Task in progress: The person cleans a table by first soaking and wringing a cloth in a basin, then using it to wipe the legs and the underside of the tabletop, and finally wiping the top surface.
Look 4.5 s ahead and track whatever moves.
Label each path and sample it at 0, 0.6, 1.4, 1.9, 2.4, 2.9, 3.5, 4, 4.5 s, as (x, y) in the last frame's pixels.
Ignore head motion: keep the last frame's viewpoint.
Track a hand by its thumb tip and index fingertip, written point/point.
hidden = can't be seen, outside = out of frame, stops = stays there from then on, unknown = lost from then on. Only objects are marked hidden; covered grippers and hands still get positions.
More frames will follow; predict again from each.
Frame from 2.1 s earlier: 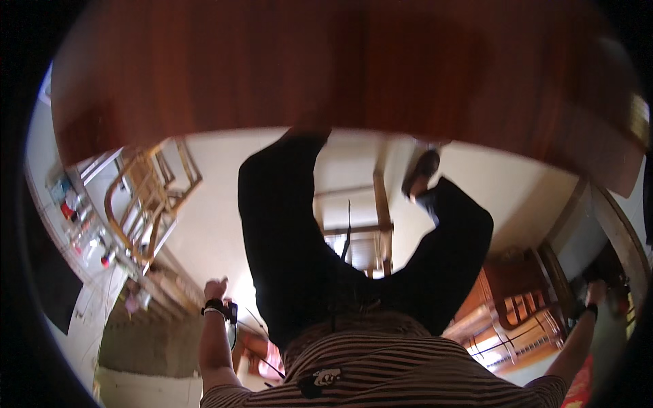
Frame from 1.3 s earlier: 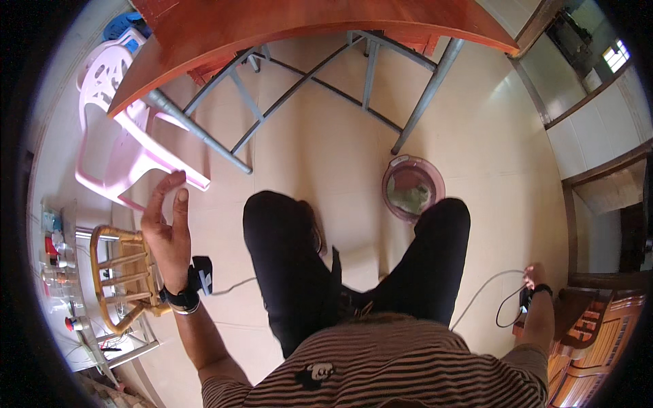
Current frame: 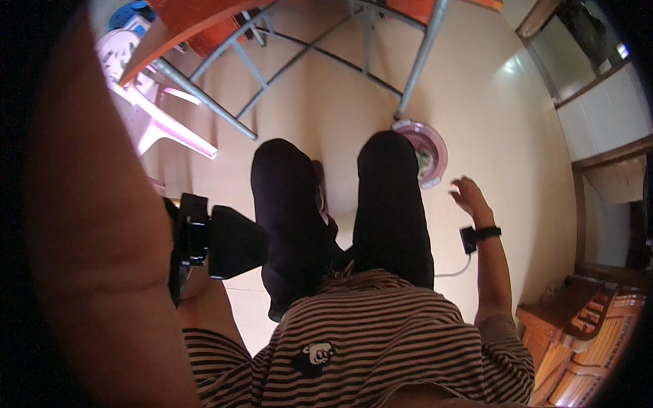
green cloth: (422, 160) (422, 160) (411, 189) (445, 187) (445, 192) (445, 181) hidden hidden (451, 185)
right hand: (451, 193)/(453, 186) (438, 200)/(438, 193) (434, 197)/(432, 192) (469, 185)/(463, 175) (451, 194)/(451, 174) (431, 195)/(439, 177) (436, 196)/(442, 184) (431, 202)/(436, 194) (461, 206)/(466, 187)

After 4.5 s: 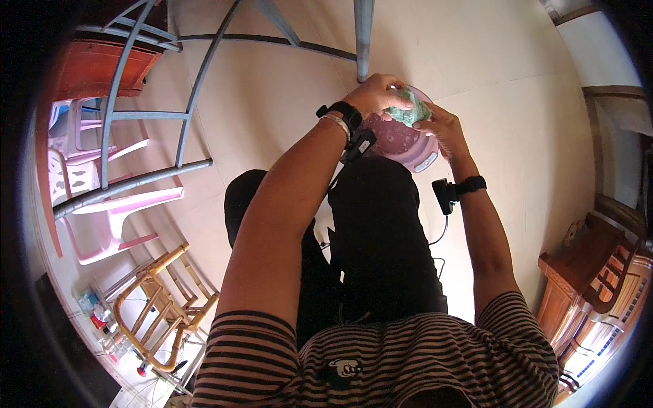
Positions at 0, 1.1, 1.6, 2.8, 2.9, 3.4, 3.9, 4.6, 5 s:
green cloth: (408, 109) (386, 133) outside (372, 32) outside (372, 34) (317, 63) (291, 112) (270, 111)
pink plastic basin: (400, 133) (400, 133) (400, 133) (400, 133) (400, 133) (400, 133) (400, 133) (401, 130) (415, 142)
left hand: (412, 106)/(405, 95) (365, 171)/(383, 130) (267, 112)/(270, 85) (312, 112)/(310, 98) (313, 110)/(311, 97) (300, 119)/(298, 103) (271, 69)/(271, 71) (233, 76)/(262, 75) (237, 77)/(247, 69)
right hand: (418, 128)/(417, 105) (397, 115)/(385, 110) outside (378, 18)/(382, 1) outside (365, 36)/(359, 28) (309, 88)/(313, 55) (355, 137)/(348, 121) (376, 160)/(376, 155)

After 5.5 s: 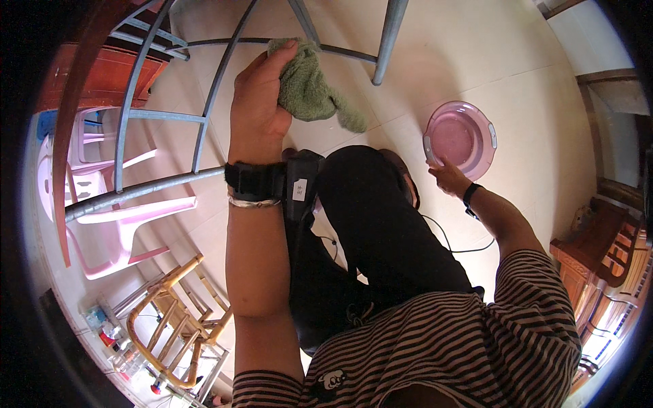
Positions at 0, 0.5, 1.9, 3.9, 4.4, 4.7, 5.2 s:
green cloth: (308, 87) (374, 72) outside outside outside outside outside
pink plastic basin: (459, 141) (450, 150) stops
left hand: (285, 45)/(293, 40) (409, 107)/(396, 91) (365, 128)/(353, 101) (348, 178)/(344, 166) (335, 137)/(324, 123) (338, 162)/(326, 150) (342, 149)/(331, 131)
right hand: (439, 184)/(439, 179) (397, 111)/(380, 109) outside outside outside outside outside

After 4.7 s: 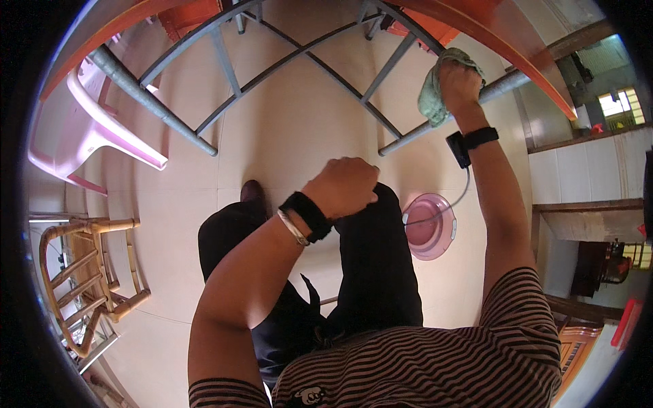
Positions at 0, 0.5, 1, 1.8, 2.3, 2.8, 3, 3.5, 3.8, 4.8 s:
green cloth: (444, 84) (382, 45) (469, 96) (424, 112) (465, 91) (413, 138) (394, 91) (399, 67) (393, 62) (377, 96)
left hand: (370, 196)/(362, 183) (378, 188)/(372, 171) (369, 170)/(364, 152) (376, 183)/(369, 170) (373, 179)/(368, 164) (370, 180)/(363, 165) (362, 183)/(361, 174) (354, 187)/(349, 180) (373, 183)/(371, 175) (387, 210)/(383, 186)
right hand: (448, 74)/(450, 72) (397, 21)/(403, 18) (466, 102)/(462, 85) (434, 115)/(441, 110) (485, 89)/(491, 82) (419, 124)/(412, 120) (416, 78)/(416, 68) (399, 56)/(391, 54) (410, 52)/(409, 48) (381, 84)/(384, 80)

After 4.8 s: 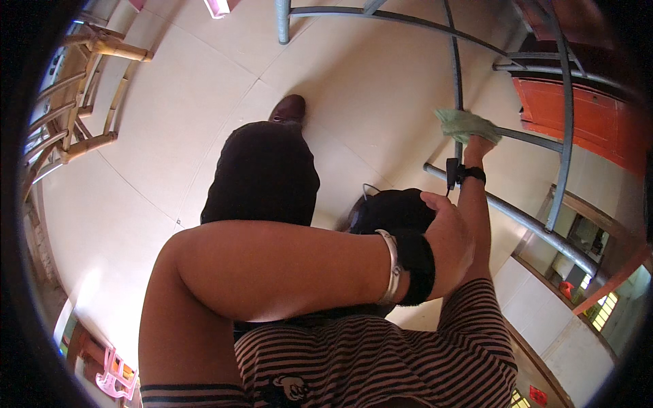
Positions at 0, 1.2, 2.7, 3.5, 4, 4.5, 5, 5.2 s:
green cloth: (467, 124) hidden (486, 179) (468, 104) (465, 59) (461, 107) (462, 74) (461, 110)
left hand: (428, 264)/(438, 238) (433, 245)/(429, 231) (469, 145)/(478, 123) (191, 121)/(199, 126) (198, 114)/(205, 119) (207, 111)/(216, 116) (205, 120)/(214, 126) (207, 118)/(216, 122)
right hand: (481, 120)/(484, 118) (434, 197)/(435, 189) (489, 194)/(489, 182) (472, 111)/(479, 109) (463, 62)/(470, 66) (465, 112)/(472, 105) (460, 79)/(472, 69) (460, 111)/(471, 97)

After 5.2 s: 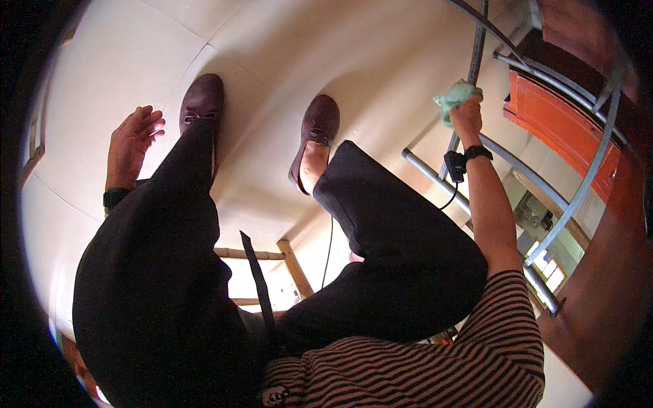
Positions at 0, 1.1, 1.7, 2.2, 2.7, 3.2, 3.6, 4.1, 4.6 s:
green cloth: (456, 100) outside (453, 12) (561, 28) outside outside (513, 27) hidden (611, 52)
left hand: (140, 110)/(153, 110) (145, 116)/(159, 117) (144, 114)/(157, 115) (112, 100)/(128, 94) (109, 118)/(124, 109) (139, 103)/(153, 100) (102, 100)/(118, 91) outside (440, 184)/(436, 169)
right hand: (455, 101)/(471, 89) (425, 0)/outside (465, 20)/(456, 9) (566, 40)/(574, 22) outside outside (499, 17)/(499, 10) unknown

